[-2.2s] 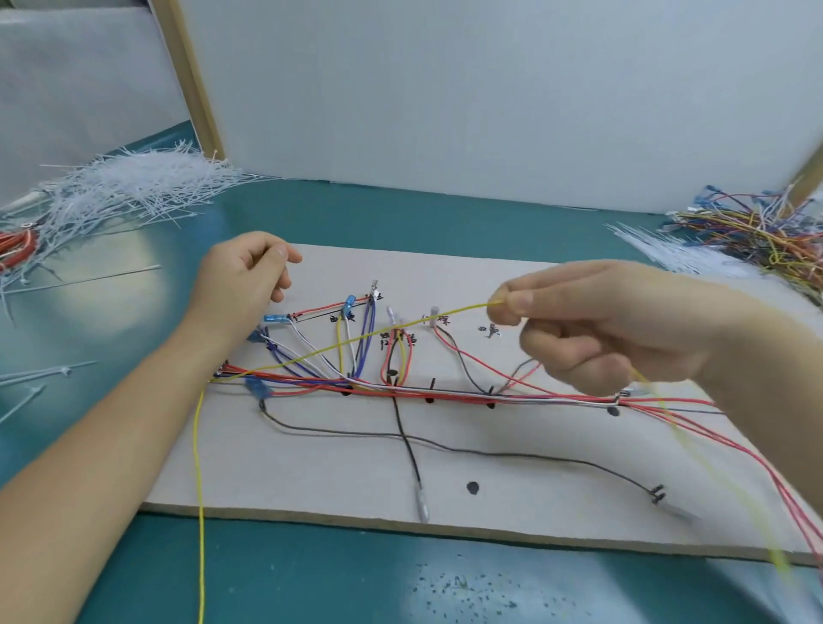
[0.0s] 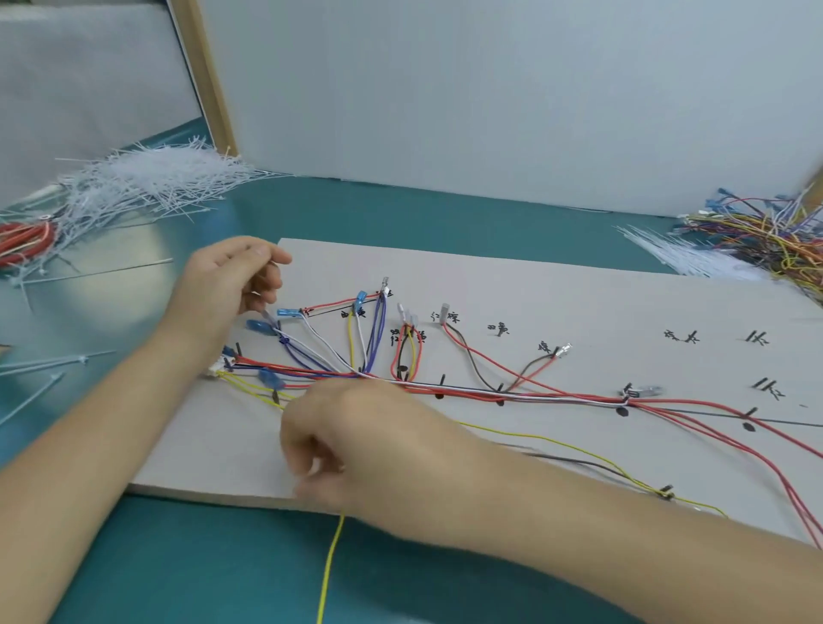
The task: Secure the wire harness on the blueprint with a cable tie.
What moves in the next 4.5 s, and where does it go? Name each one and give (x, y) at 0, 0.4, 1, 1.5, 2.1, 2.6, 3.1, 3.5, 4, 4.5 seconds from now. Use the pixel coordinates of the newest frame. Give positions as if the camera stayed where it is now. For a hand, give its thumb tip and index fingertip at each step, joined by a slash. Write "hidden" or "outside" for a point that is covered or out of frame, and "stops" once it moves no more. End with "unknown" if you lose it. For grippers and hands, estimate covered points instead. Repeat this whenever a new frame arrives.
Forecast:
yellow wire: (337, 530) (484, 434) (559, 410) (560, 339) (501, 315) (501, 315) (494, 310) (490, 326) (504, 370) (485, 385)
left hand: (261, 249)/(288, 259) (396, 353)/(411, 364) (500, 391)/(503, 395) (509, 397)/(508, 352) (491, 290)/(506, 302) (504, 285)/(509, 302) (485, 261)/(491, 275) (464, 279)/(479, 289) (494, 355)/(513, 360) (483, 372)/(489, 381)
right hand: (306, 464)/(299, 458) (541, 477)/(490, 449) (650, 506)/(579, 452) (554, 311)/(553, 327) (494, 305)/(507, 321) (493, 303)/(512, 323) (489, 303)/(504, 324) (482, 310)/(506, 321) (518, 322)/(510, 316) (499, 384)/(503, 384)

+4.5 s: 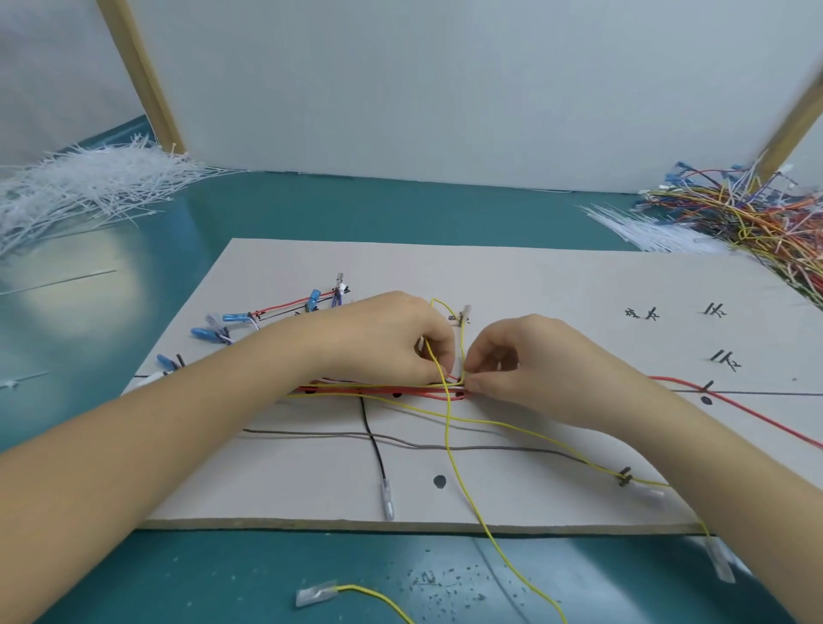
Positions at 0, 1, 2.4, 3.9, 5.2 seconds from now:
yellow wire: (445, 380) (456, 381) (458, 384) (458, 379) (461, 330)
left hand: (443, 366)/(448, 375) (458, 372)/(459, 378) (465, 374)/(463, 384) (455, 392)/(461, 386) (447, 437)/(430, 436)
right hand: (460, 377)/(463, 377) (465, 378)/(466, 385) (463, 379)/(466, 360) (455, 386)/(460, 381) (445, 421)/(419, 384)

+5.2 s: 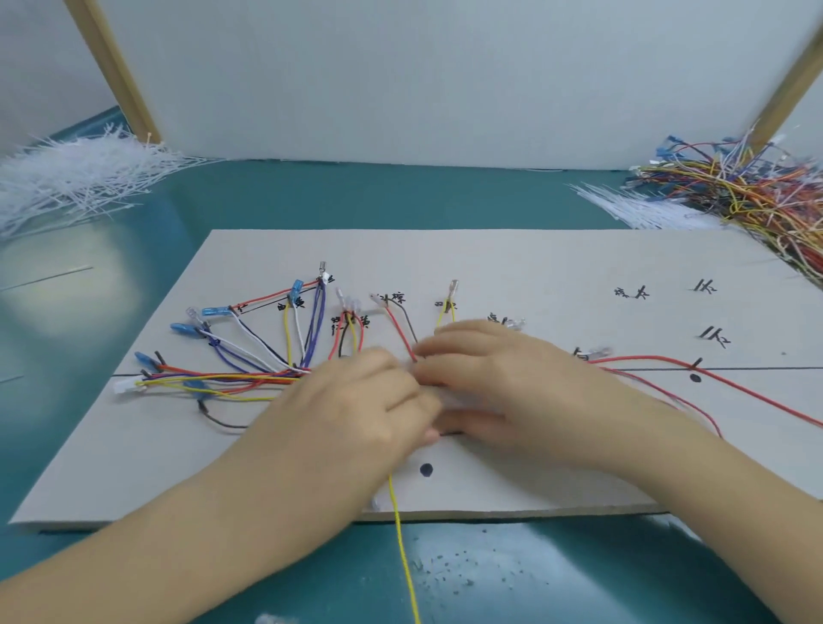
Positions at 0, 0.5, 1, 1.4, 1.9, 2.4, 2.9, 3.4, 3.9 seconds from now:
yellow wire: (445, 315) (451, 340) (470, 385) (509, 361) (510, 366) (588, 346) (594, 347) (598, 362) (446, 369)
left hand: (431, 425)/(416, 425) (410, 316)/(441, 318) (459, 360)/(464, 364) (464, 355)/(462, 363) (472, 359)/(478, 364) (534, 354)/(536, 358) (557, 353)/(566, 357) (562, 356)/(584, 351) (547, 295)/(575, 299)
right hand: (431, 408)/(404, 372) (435, 387)/(406, 382) (507, 421)/(498, 430) (597, 343)/(586, 352) (590, 339)/(597, 348) (607, 300)/(619, 307) (647, 326)/(648, 331) (604, 261)/(612, 283) (640, 221)/(622, 221)

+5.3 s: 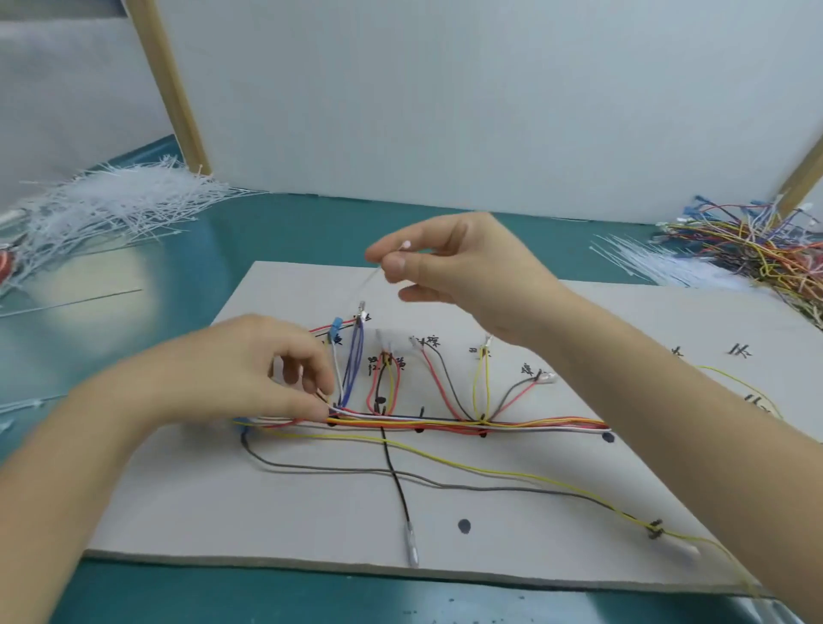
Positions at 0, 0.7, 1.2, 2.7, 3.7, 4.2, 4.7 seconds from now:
white cable tie: (379, 268) (338, 347) (343, 350) (339, 370) (336, 393) (332, 372) (330, 369)
left hand: (334, 418)/(342, 393) (330, 419)/(314, 416) (329, 422)/(325, 409) (325, 418)/(314, 412) (321, 419)/(313, 433) unknown
right hand: (384, 263)/(371, 258) (349, 332)/(335, 339) (340, 356)/(331, 351) (338, 369)/(330, 368) (330, 370)/(322, 377) (323, 375)/(332, 376) (331, 382)/(328, 380)

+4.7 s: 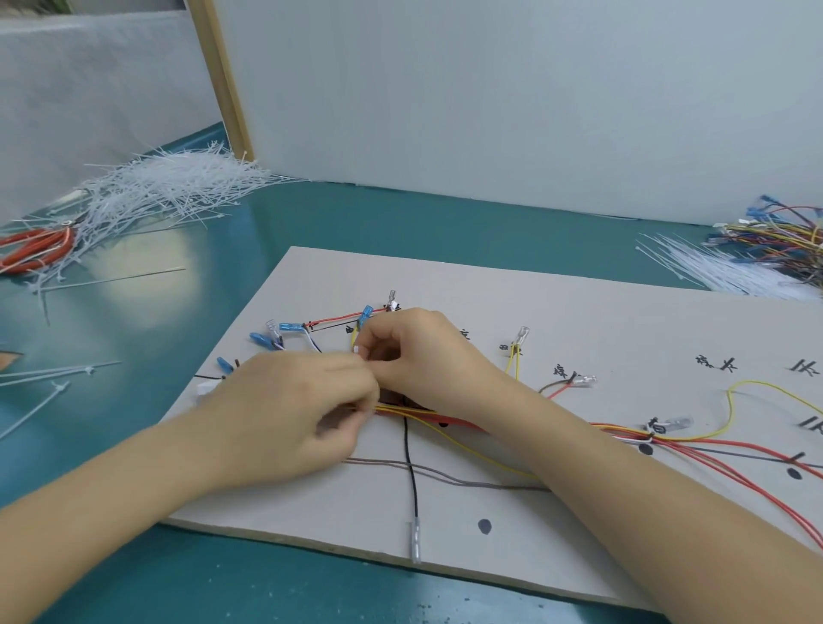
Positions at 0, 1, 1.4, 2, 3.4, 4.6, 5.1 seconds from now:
white cable tie: (358, 356) (350, 381) (351, 380) (347, 386) (355, 373) (353, 388) hidden
white cable tie: hidden hidden hidden hidden hidden (678, 242) (444, 358)
left hand: (357, 418)/(356, 430) (347, 377)/(353, 378) (347, 379)/(355, 378) (350, 373)/(356, 372) (363, 394)/(353, 399) (378, 309)/(390, 315) (396, 355)/(396, 367)
right hand: (357, 369)/(355, 367) (356, 368)/(351, 368) (356, 366)/(352, 367) (355, 356)/(350, 367) (349, 333)/(350, 346) (700, 248)/(692, 226) (495, 336)/(472, 349)

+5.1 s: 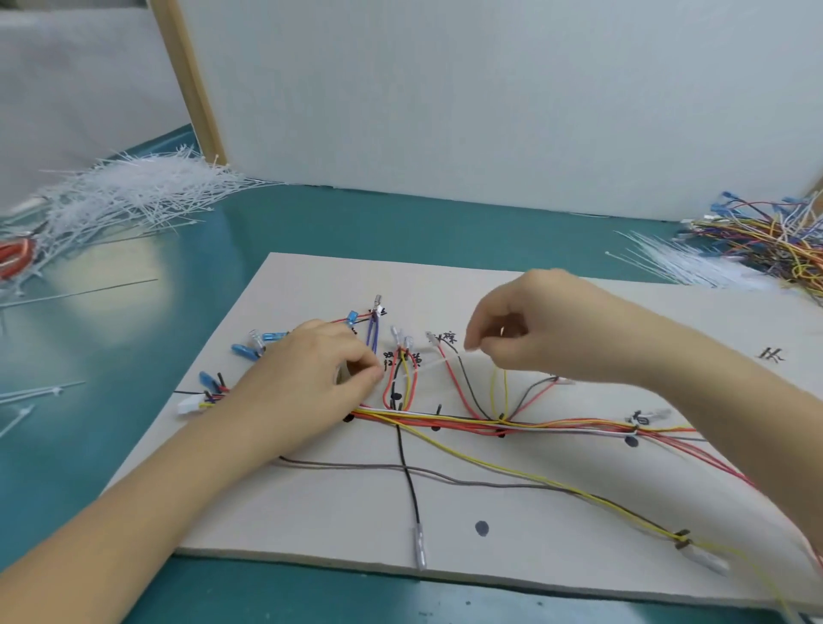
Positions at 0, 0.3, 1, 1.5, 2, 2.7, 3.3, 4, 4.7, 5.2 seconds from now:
white cable tie: (435, 362) (442, 365) (416, 373) (404, 360) (413, 358) (409, 357) (410, 355) (411, 362) (419, 364) (419, 366)
left hand: (385, 360)/(385, 372) (385, 362)/(397, 358) (381, 363)/(373, 372) (387, 354)/(390, 358) (399, 371)/(405, 373) (395, 364)/(399, 363) (393, 359)/(399, 359) (394, 367)/(400, 373) (417, 366)/(420, 373) (412, 370)/(418, 378)
right hand: (484, 338)/(462, 351) (510, 335)/(490, 347) (458, 368)/(436, 373) (437, 367)/(409, 364) (434, 348)/(402, 337) (455, 352)/(402, 342) (445, 348)/(403, 341) (421, 373)/(419, 369) (417, 363)/(404, 369) (413, 364)/(405, 371)

